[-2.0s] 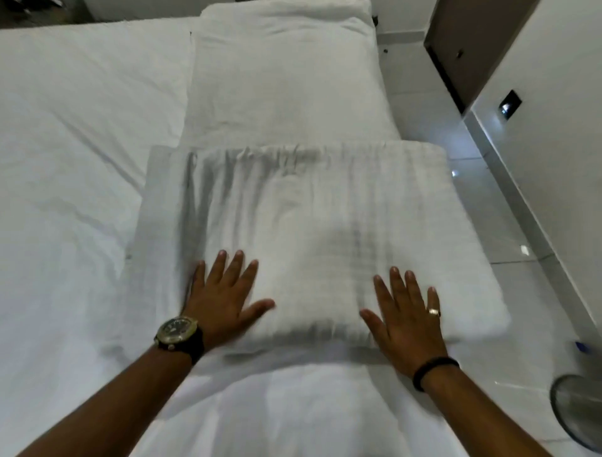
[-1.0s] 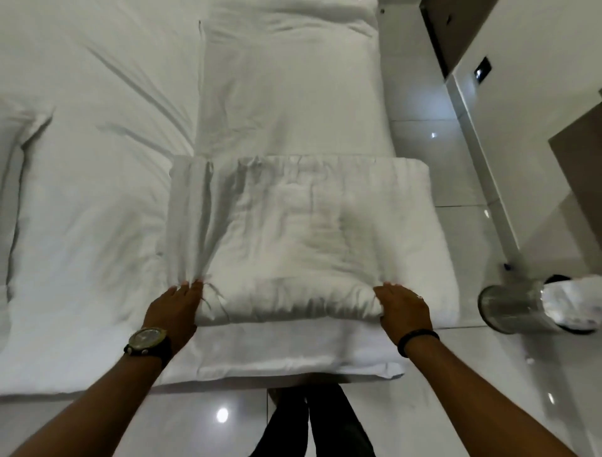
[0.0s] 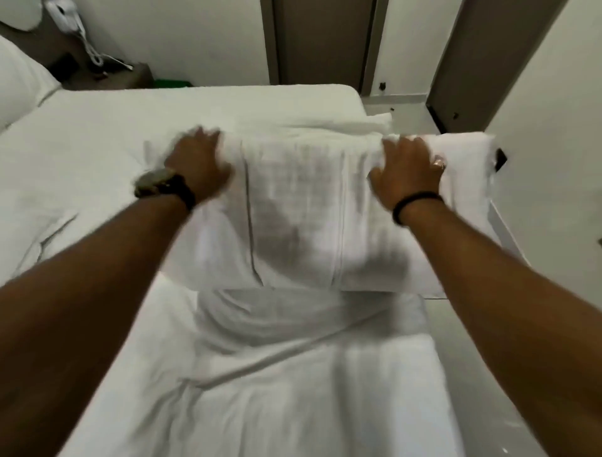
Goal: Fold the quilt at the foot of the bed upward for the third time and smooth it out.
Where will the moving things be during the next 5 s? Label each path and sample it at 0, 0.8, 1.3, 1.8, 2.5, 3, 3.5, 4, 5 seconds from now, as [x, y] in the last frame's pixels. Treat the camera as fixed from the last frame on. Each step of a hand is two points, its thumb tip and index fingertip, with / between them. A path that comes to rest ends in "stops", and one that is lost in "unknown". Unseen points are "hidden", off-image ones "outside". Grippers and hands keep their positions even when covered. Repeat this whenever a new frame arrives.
white quilt: [315, 203] [321, 201] [318, 267] [314, 329] [314, 329] [314, 329] [314, 329] [319, 324] [322, 285]
left hand: [230, 174]/[214, 140] [245, 260]/[254, 229] [203, 398]/[220, 353] [278, 376]/[268, 331] [290, 325]/[285, 286] [293, 340]/[274, 306] [218, 422]/[188, 372] outside/[215, 421] [205, 239]/[205, 219]
right hand: [375, 173]/[385, 148] [355, 260]/[356, 227] [394, 394]/[378, 345] [300, 389]/[313, 333] [344, 311]/[360, 283] [354, 355]/[372, 324] [402, 451]/[430, 404] outside/[430, 416] [436, 225]/[435, 215]

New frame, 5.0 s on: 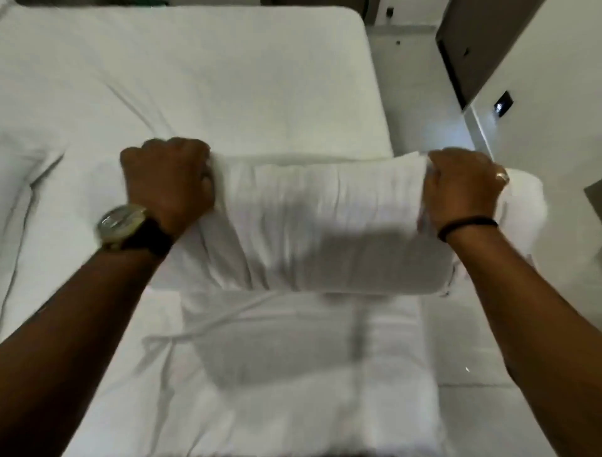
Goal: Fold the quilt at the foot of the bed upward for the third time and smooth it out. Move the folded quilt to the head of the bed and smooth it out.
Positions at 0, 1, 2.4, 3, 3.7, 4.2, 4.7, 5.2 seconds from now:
white quilt: [320, 226] [315, 198] [315, 198] [319, 197] [317, 205] [315, 229] [312, 260] [309, 274]
left hand: [205, 178]/[203, 159] [263, 160]/[250, 136] [279, 183]/[261, 156] [344, 139]/[324, 128] [335, 154]/[313, 153] unknown
right hand: [433, 168]/[433, 158] [377, 158]/[400, 145] [378, 176]/[401, 162] [364, 229]/[353, 238] [340, 217]/[343, 230] unknown

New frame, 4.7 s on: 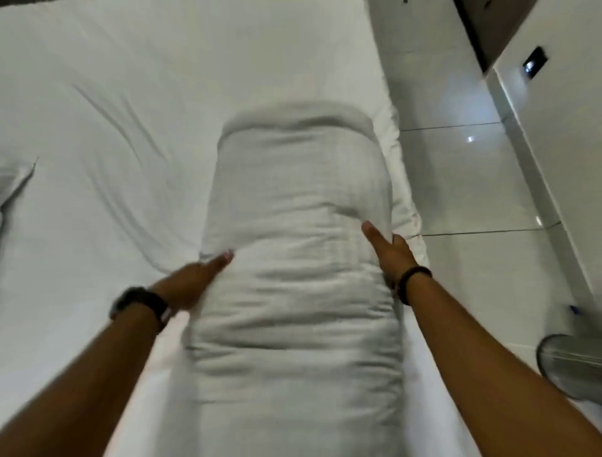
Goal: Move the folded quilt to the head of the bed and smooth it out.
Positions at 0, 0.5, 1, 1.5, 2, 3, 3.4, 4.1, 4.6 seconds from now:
white quilt: [301, 278] [296, 299] outside outside outside outside outside outside outside
white pillow with flanged edge: [11, 179] [11, 179] [11, 179] [11, 179] [11, 179] [11, 179] [11, 179] [11, 179] [67, 288]
left hand: [225, 259]/[226, 274] [231, 307]/[240, 294] outside unknown
right hand: [366, 219]/[366, 229] [353, 279]/[352, 268] [68, 411]/[43, 422] unknown

